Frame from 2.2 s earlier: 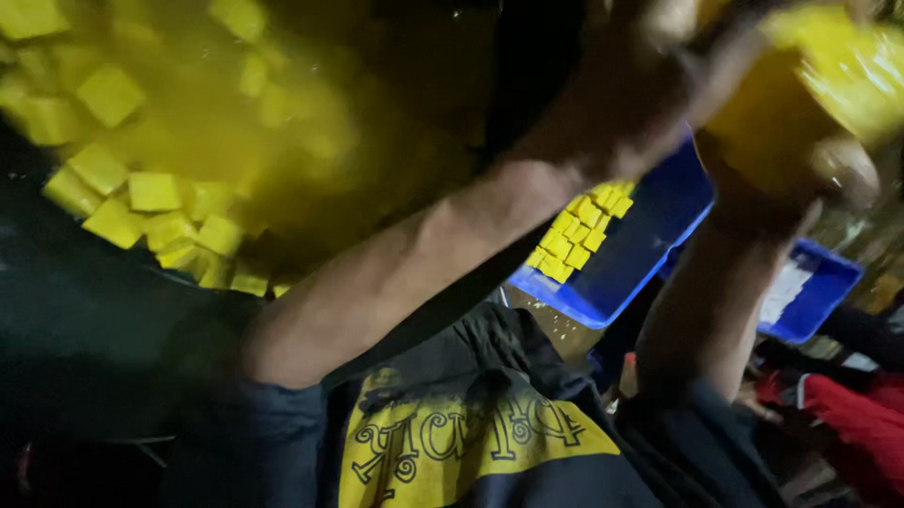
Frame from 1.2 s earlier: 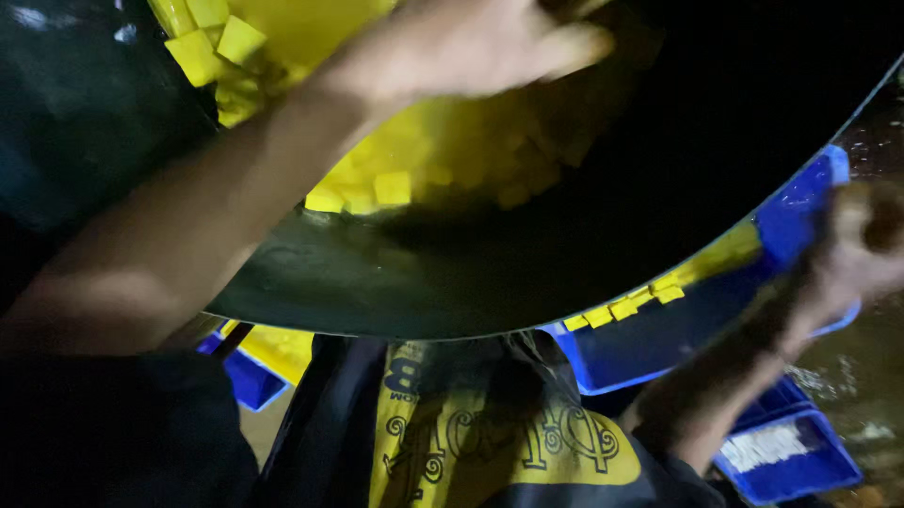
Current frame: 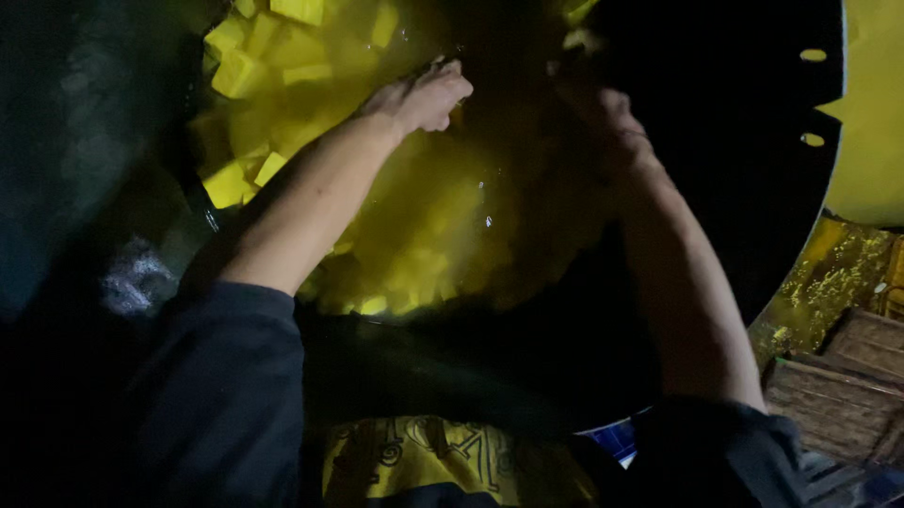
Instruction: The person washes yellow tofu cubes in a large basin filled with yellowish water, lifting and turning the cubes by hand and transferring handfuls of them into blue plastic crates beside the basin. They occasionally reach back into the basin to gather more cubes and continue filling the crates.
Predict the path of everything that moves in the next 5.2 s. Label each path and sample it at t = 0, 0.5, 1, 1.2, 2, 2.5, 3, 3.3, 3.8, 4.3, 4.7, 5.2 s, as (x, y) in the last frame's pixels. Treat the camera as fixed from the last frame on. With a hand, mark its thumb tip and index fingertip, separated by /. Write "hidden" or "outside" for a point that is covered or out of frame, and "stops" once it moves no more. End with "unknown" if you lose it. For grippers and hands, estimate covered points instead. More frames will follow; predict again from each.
handful of yellow tofu cubes: hidden (429, 97) (423, 97) (433, 112) (422, 90) (467, 78) (745, 401) (628, 359) (561, 318) hidden hidden hidden
left hand: (444, 119)/(450, 110) (428, 66)/(443, 54) (405, 54)/(423, 52) (406, 73)/(431, 74) (386, 70)/(404, 69) (435, 30)/(459, 16) (669, 317)/(689, 279) (636, 320)/(671, 273) (616, 311)/(662, 258) unknown
right hand: (578, 109)/(567, 86) (545, 82)/(535, 59) (416, 109)/(429, 57) (392, 47)/outside (344, 5)/outside (471, 112)/(471, 66) (702, 389)/(709, 350) (639, 356)/(634, 341) (560, 306)/(572, 313) (600, 294)/(624, 286) (510, 280)/(521, 243) (466, 219)/(472, 196)

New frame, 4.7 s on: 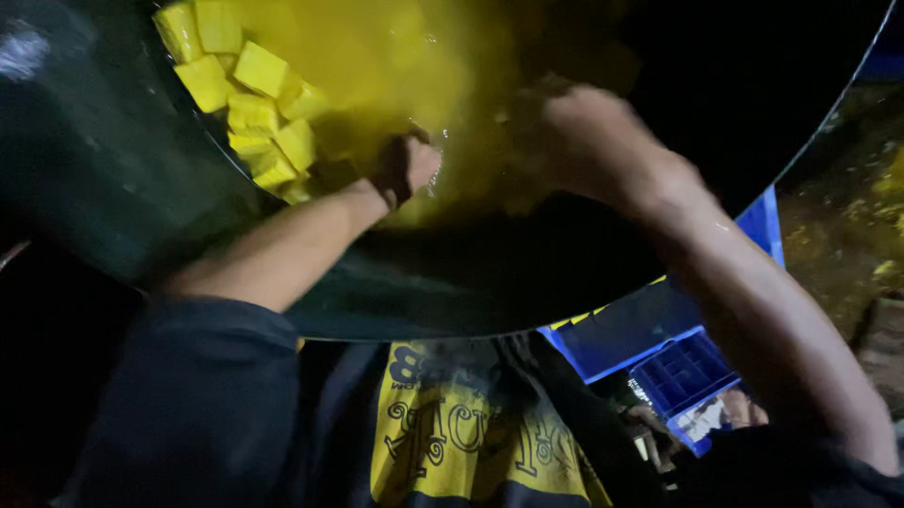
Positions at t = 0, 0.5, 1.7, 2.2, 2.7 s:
handful of yellow tofu cubes: hidden (462, 65) outside hidden hidden
left hand: (418, 168)/(436, 152) (434, 72)/(436, 50) outside unknown
right hand: (548, 159)/(558, 116) (491, 101)/(497, 82) outside (414, 47)/(417, 5) outside

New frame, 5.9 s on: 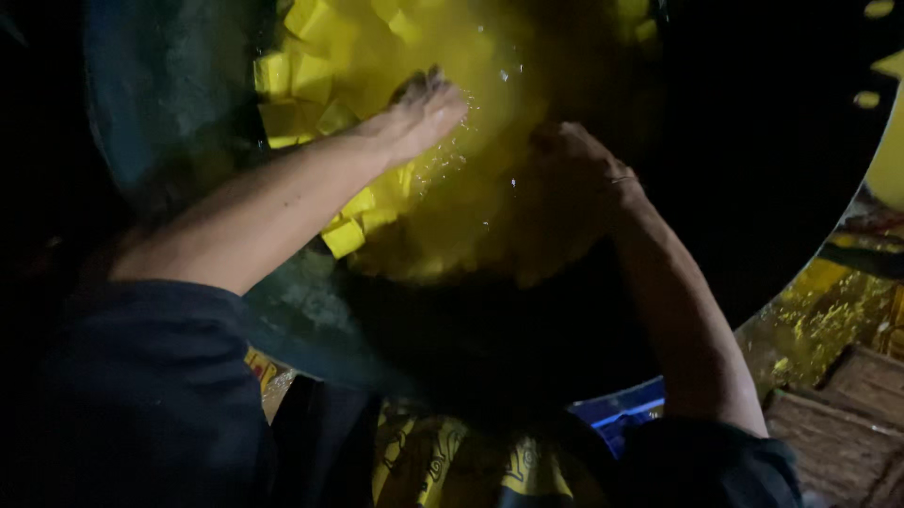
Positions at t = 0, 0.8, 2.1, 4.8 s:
handful of yellow tofu cubes: hidden (449, 37) outside hidden
left hand: (456, 126)/(449, 107) outside outside unknown
right hand: (530, 161)/(530, 144) (523, 72)/(528, 57) outside (722, 319)/(710, 309)

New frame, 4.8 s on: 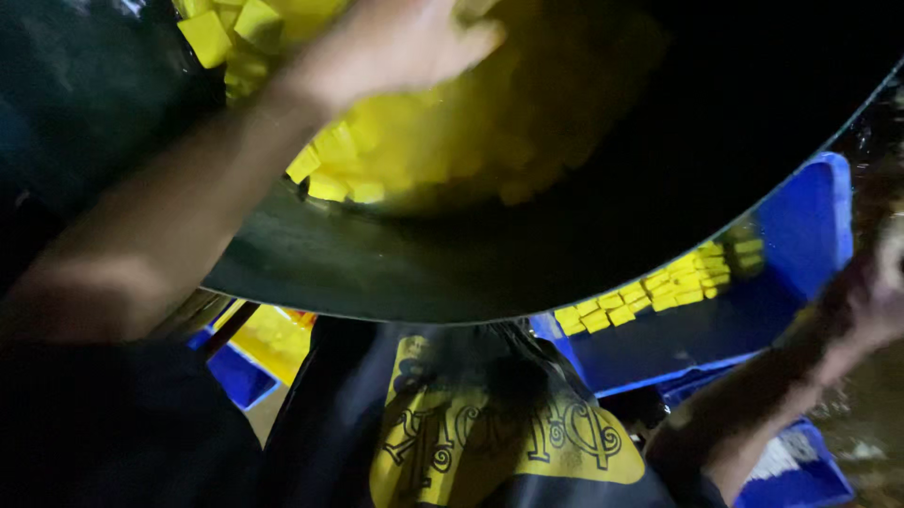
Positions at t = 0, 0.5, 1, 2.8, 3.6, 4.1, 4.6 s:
handful of yellow tofu cubes: hidden hidden outside outside outside outside (734, 224)
right hand: (859, 231)/(842, 219) (483, 66)/(499, 46) outside outside outside unknown

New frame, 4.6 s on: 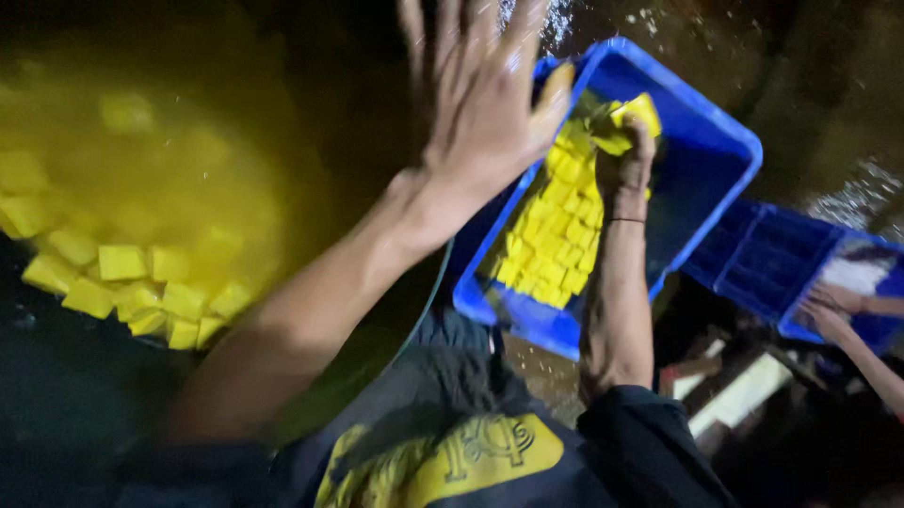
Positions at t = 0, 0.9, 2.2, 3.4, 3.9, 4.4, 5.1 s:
handful of yellow tofu cubes: hidden hidden hidden (62, 96) (94, 101) (113, 78) (637, 35)
right hand: (635, 103)/(626, 87) (652, 28)/(661, 5) (199, 46)/(179, 14) (282, 124)/(266, 85) (224, 82)/(216, 49) (132, 94)/(132, 61) (594, 145)/(621, 5)

